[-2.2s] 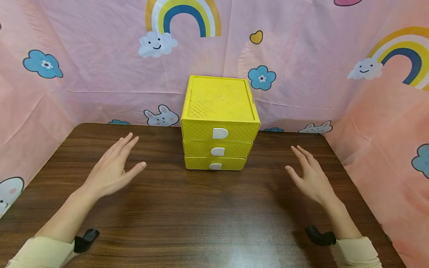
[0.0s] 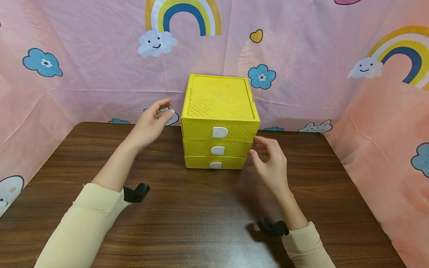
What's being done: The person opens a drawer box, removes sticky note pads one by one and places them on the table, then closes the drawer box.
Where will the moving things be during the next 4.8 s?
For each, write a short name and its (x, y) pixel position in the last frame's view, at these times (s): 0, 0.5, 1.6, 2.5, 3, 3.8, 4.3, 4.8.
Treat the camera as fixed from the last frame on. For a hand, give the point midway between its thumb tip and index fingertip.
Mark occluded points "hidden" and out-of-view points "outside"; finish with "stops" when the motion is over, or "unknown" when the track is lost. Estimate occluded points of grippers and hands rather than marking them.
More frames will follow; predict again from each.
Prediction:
left hand: (167, 105) (172, 97) (179, 95) (182, 97) stops
right hand: (246, 144) (235, 140) (218, 133) (218, 130) (217, 130) (218, 134) (218, 139) (218, 143)

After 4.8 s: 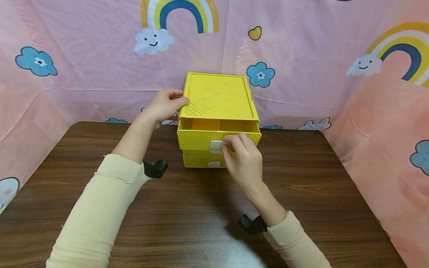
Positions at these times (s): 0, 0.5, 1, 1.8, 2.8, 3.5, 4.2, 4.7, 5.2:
yellow plastic drawer with white handle: (219, 136) (219, 139) (219, 142) (220, 147) (220, 152) (219, 156) (218, 160) stops
right hand: (217, 142) (217, 149) (217, 156) (218, 166) (219, 178) (219, 188) (217, 197) (217, 200) (216, 202)

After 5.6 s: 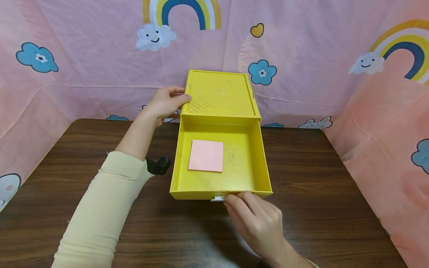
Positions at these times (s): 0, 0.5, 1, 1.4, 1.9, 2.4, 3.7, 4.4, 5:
right hand: (219, 199) (221, 201) (223, 198) (225, 195) (231, 187) (232, 182) (212, 162) (204, 153) (202, 155)

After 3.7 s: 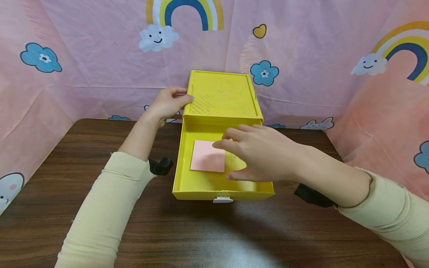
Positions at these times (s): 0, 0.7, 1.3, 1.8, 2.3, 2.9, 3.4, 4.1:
right hand: (215, 162) (206, 153) (204, 156) (204, 155) (203, 158) (204, 157) (206, 155) (206, 152)

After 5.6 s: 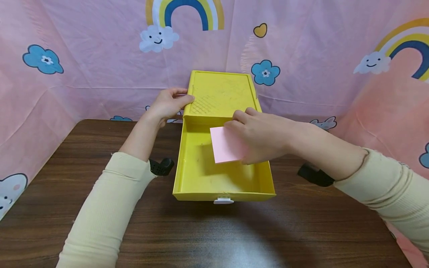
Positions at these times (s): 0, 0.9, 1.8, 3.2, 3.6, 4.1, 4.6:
pink sticky note pad: (229, 144) (254, 134) (277, 124) (281, 131) (277, 137) (275, 146) (272, 154)
right hand: (228, 144) (248, 136) (271, 125) (274, 131) (270, 136) (267, 145) (262, 153)

